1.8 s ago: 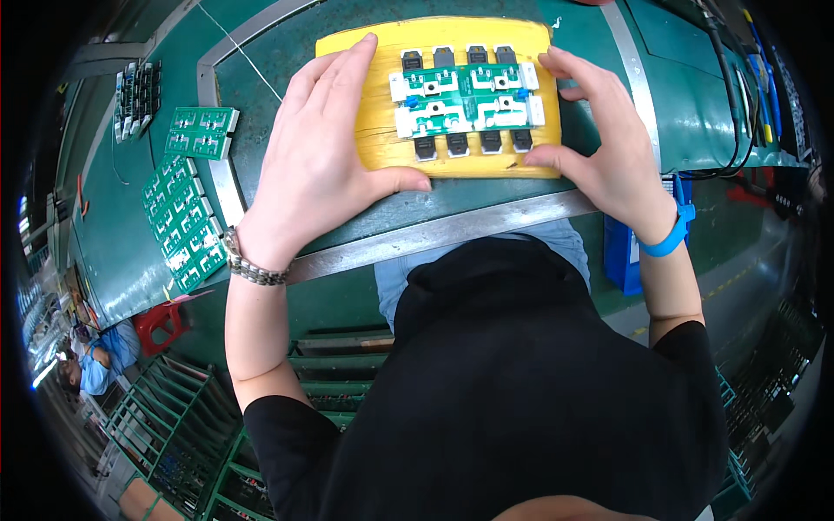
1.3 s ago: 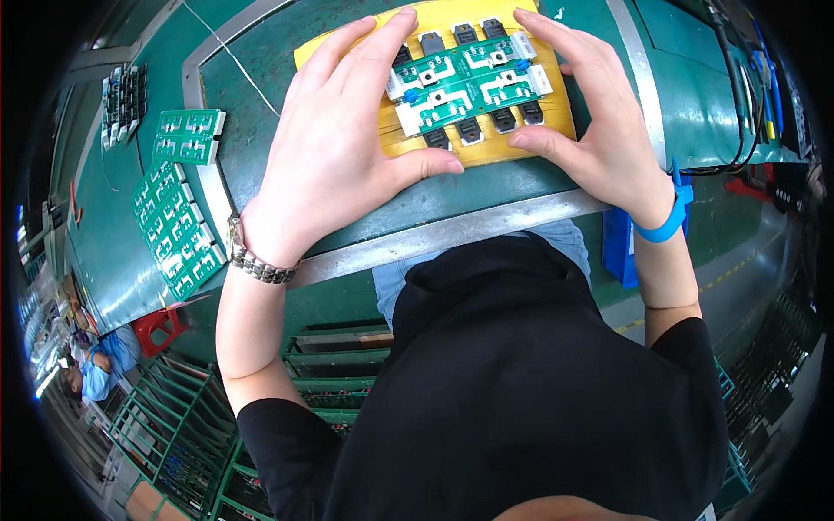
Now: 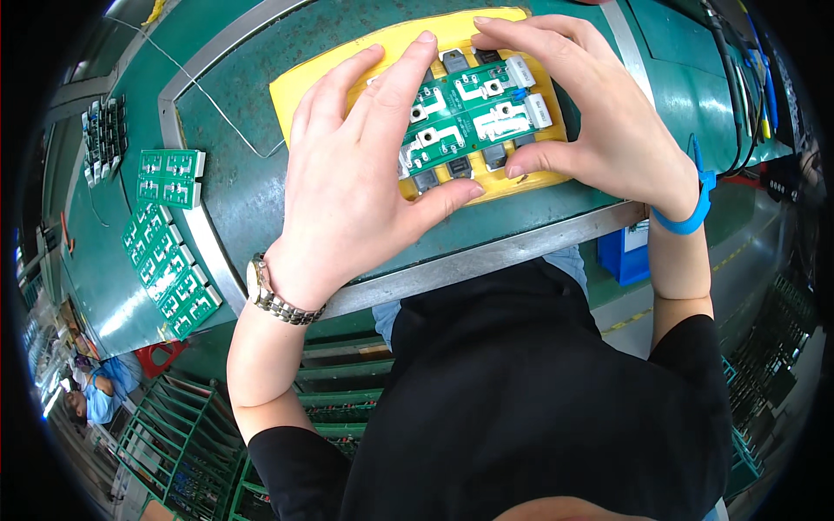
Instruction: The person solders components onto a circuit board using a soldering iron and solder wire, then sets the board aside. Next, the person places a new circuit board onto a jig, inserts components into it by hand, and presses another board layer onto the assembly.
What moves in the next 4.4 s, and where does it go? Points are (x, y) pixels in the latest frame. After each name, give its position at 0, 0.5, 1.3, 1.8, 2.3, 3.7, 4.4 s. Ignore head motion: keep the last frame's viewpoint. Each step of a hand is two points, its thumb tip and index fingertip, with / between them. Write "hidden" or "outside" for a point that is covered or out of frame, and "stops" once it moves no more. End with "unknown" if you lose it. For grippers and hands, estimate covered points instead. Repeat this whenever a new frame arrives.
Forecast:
yellow jig block: (425, 112) (423, 115) (413, 120) (410, 122) (410, 119) (415, 121) (418, 120)
left hand: (444, 184)/(423, 42) (413, 200)/(369, 27) (411, 200)/(395, 37) (424, 203)/(411, 28) (413, 184)/(392, 25) (417, 208)/(382, 37) (416, 206)/(383, 39)
right hand: (512, 160)/(483, 26) (492, 178)/(451, 19) (468, 170)/(401, 31) (471, 174)/(396, 35) (470, 170)/(401, 30) (486, 150)/(459, 10) (503, 126)/outside

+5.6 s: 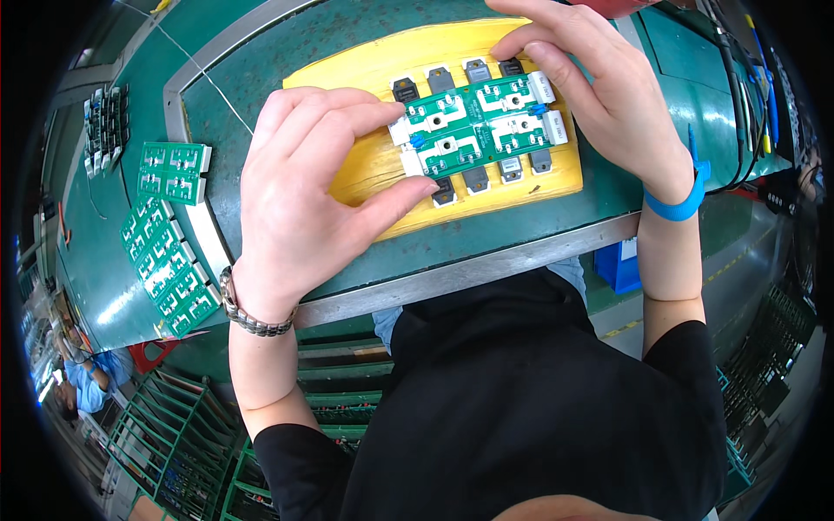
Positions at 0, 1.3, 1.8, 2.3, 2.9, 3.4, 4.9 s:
soldering iron: hidden hidden hidden hidden hidden (727, 73) (703, 122)
left hand: (396, 182)/(392, 116) (420, 208)/(392, 57) unknown
right hand: (536, 53)/(502, 3) (540, 160)/(553, 19) (521, 179)/(523, 34) (493, 185)/(493, 40) (571, 157)/(610, 30) (741, 80)/(709, 52) (701, 127)/(701, 89)

